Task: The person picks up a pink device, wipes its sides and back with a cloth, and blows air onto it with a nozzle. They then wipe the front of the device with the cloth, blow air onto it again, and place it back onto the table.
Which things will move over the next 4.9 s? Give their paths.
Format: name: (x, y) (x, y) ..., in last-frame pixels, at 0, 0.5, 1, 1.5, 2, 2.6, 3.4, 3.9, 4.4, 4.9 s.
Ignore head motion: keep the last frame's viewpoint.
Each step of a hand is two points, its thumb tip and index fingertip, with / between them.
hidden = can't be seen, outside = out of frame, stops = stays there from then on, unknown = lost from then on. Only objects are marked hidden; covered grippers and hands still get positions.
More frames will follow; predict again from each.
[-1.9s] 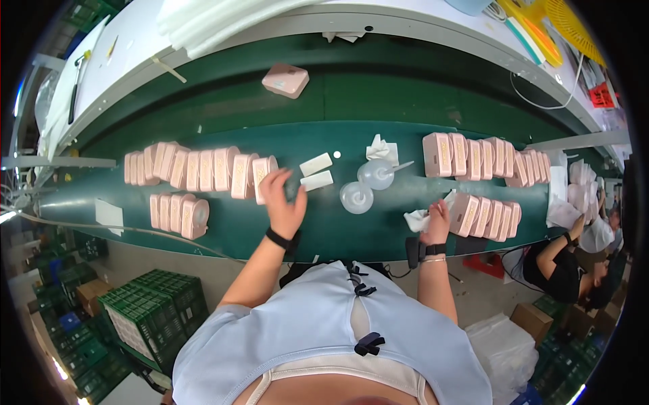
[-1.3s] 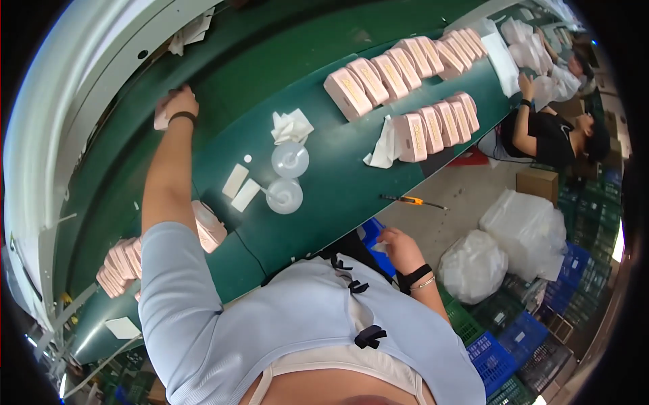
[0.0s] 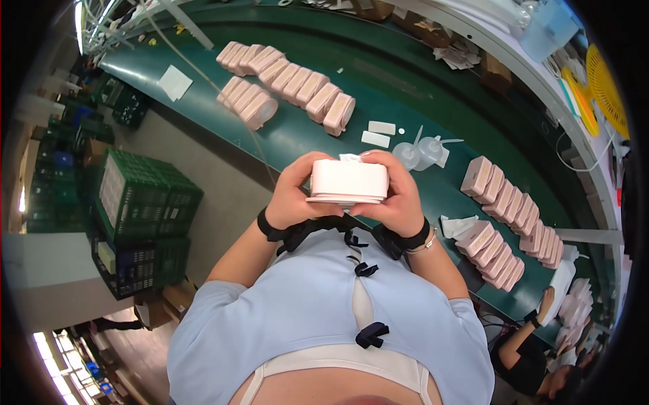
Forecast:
pink device: (349, 181) (339, 171) (312, 159) (306, 161) (299, 150) (299, 177) (296, 170) (294, 159) (285, 176) (276, 143)
white cloth: (350, 158) (285, 160) (375, 126) (309, 140) (388, 160) (310, 121) (287, 144) (255, 173) (287, 128) (273, 170)
left hand: (338, 215)/(334, 161) (323, 204)/(316, 163) (295, 130)/(317, 131) (286, 126)/(313, 133) (286, 121)/(317, 130) (295, 132)/(325, 144) (287, 140)/(312, 152) (276, 139)/(301, 147) (283, 143)/(306, 152) (295, 146)/(320, 148)
right hand: (355, 210)/(367, 152) (299, 225)/(296, 181) (371, 151)/(375, 130) (305, 186)/(301, 155) (401, 161)/(402, 148) (316, 165)/(314, 138) (309, 180)/(291, 172) (288, 190)/(270, 181) (307, 154)/(295, 139) (301, 187)/(292, 177)

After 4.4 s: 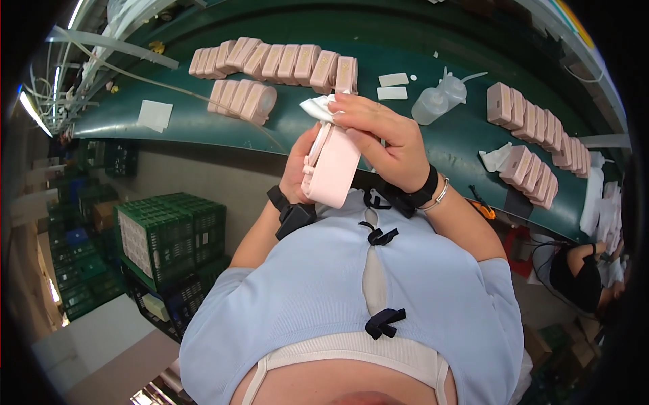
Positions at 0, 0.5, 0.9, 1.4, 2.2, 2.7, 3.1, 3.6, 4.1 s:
pink device: (332, 162) (303, 128) (298, 129) (297, 127) (245, 151) (242, 186) (240, 207) (230, 205) (275, 164)
white cloth: (319, 107) (320, 160) (426, 137) (421, 138) stops
orange air blow gun: (484, 209) (484, 209) (484, 209) (484, 209) (485, 186) (283, 189) (262, 188) (280, 178) (390, 182)
left hand: (313, 126)/(343, 128) (323, 125)/(352, 118) (324, 126)/(353, 118) (325, 130)/(348, 126) (271, 148)/(285, 138) (234, 180)/(242, 174) (239, 197)/(233, 186) (236, 201)/(249, 196) (261, 152)/(275, 145)
right hand: (356, 129)/(339, 117) (363, 169)/(351, 161) (430, 137)/(438, 126) (471, 208)/(468, 204) (470, 187)/(470, 181) (321, 191)/(335, 173) (296, 192)/(307, 174) (302, 190)/(317, 176) (387, 196)/(397, 190)

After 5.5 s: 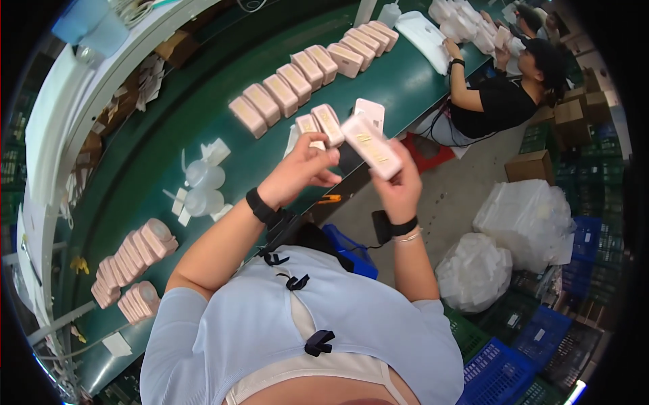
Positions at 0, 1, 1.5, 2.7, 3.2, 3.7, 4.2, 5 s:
pink device: (160, 237) (160, 237) (160, 237) (160, 237) (160, 237) (158, 238) (178, 242) (177, 290)
pink device: (371, 146) (396, 65) stops
pink device: (369, 113) (365, 124) (389, 93) (389, 75) stops
pink device: (328, 125) (327, 129) (328, 129) (384, 85) (370, 88) stops
pink device: (309, 132) (309, 145) (307, 144) (368, 95) (360, 101) stops
white cloth: (221, 212) (221, 212) (221, 212) (221, 212) (221, 212) (231, 225) (225, 230) (150, 302)
left hand: (332, 157)/(321, 142) (326, 161)/(332, 118) (331, 156)/(328, 113) (400, 109)/(382, 77) (263, 243)/(260, 228) (176, 245)/(159, 247) (174, 251)/(164, 244) (192, 302)/(164, 284)
right hand: (376, 168)/(396, 142) (375, 133)/(380, 134) (388, 107)/(401, 96) (377, 224)/(384, 214) (319, 221)/(319, 218) (246, 219)/(246, 203) (243, 223)/(248, 219) (184, 283)/(169, 280)

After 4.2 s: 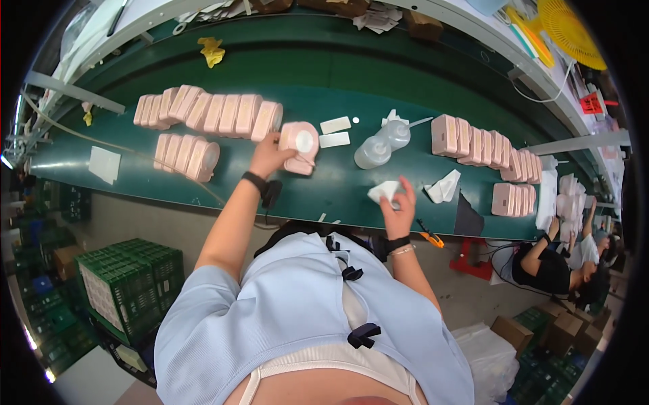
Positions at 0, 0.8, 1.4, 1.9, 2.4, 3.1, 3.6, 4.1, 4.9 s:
pink device: (299, 148) (309, 197) (298, 171) (312, 181) (313, 194) (312, 198) (312, 198) (310, 196) (300, 192)
white cloth: (385, 192) (343, 202) (365, 197) (323, 196) (339, 188) (317, 215) (305, 221) (300, 226) (366, 174)
left hand: (291, 151)/(283, 135) (313, 222)/(301, 179) (277, 162)/(299, 148) (287, 155)/(324, 151) (294, 166)/(327, 165) (294, 175)/(324, 177) (294, 174)/(321, 177) (296, 171)/(321, 174) (282, 167)/(312, 170)
right hand: (383, 197)/(390, 198) (357, 208)/(346, 190) (372, 186)/(358, 172) (343, 213)/(322, 195) (346, 212)/(328, 198) (339, 207)/(327, 196) (329, 218)/(314, 209) (324, 232)/(308, 219) (383, 159)/(366, 153)

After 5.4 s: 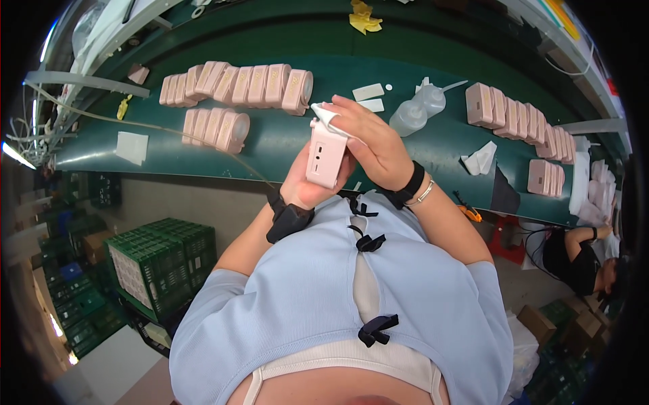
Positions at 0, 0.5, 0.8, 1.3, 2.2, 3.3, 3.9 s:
pink device: (328, 154) (305, 132) (329, 153) (336, 153) (358, 155) (272, 218) (250, 222)
white cloth: (329, 116) (397, 122) (356, 102) (359, 107) (443, 220) hidden hidden
orange air blow gun: (469, 213) (469, 213) (469, 213) (469, 213) (469, 213) (326, 186) (311, 174)
left hand: (320, 134)/(343, 132) (323, 130)/(357, 129) (335, 137)/(372, 151) (309, 120)/(362, 128) (357, 154)/(364, 137) (269, 221)/(271, 194) (244, 220)/(264, 214)
right hand: (346, 141)/(328, 125) (397, 128)/(384, 128) (375, 107)/(352, 110) (383, 138)/(373, 114) (459, 207)/(453, 210) (341, 199)/(353, 182) (328, 186)/(337, 170)

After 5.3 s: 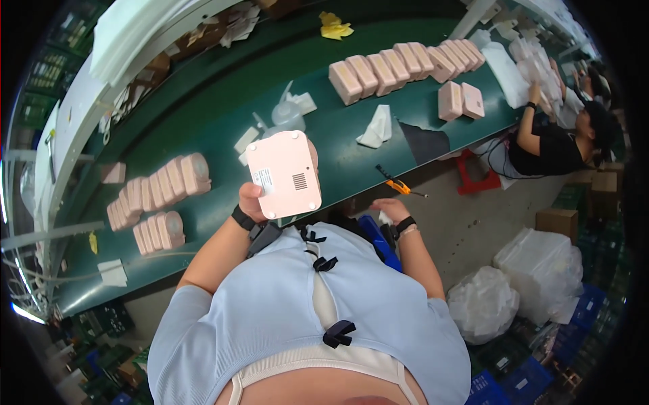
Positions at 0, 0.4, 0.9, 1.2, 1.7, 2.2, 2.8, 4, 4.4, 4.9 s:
pink device: (284, 174) (382, 141) (433, 107) (429, 104) stops
pink device: (114, 173) (114, 173) (114, 173) (114, 173) (114, 173) (131, 153) (164, 137) (210, 170) stops
pink device: hidden hidden hidden hidden hidden hidden (113, 147) (137, 138) (128, 135) (182, 232)
white cloth: (384, 217) (417, 195) (437, 186) (448, 181) (466, 173) (410, 248) (356, 211) (416, 289) (404, 253) (351, 193)
left hand: (257, 191)/(291, 166) (366, 158)/(382, 136) (329, 167)/(326, 154) (252, 191)/(247, 182) (162, 163)/(157, 170) (151, 148)/(146, 141) (174, 156)/(162, 140) (152, 132)/(145, 129) (135, 139)/(126, 132) (209, 251)/(185, 242)
right hand: (374, 200)/(371, 198) (405, 163)/(396, 151) (434, 112)/(446, 109) (440, 117)/(450, 111) (470, 160)/(462, 153) (405, 235)/(399, 236) (352, 199)/(352, 201) (410, 287)/(414, 286) (397, 255)/(404, 256) (350, 190)/(342, 184)

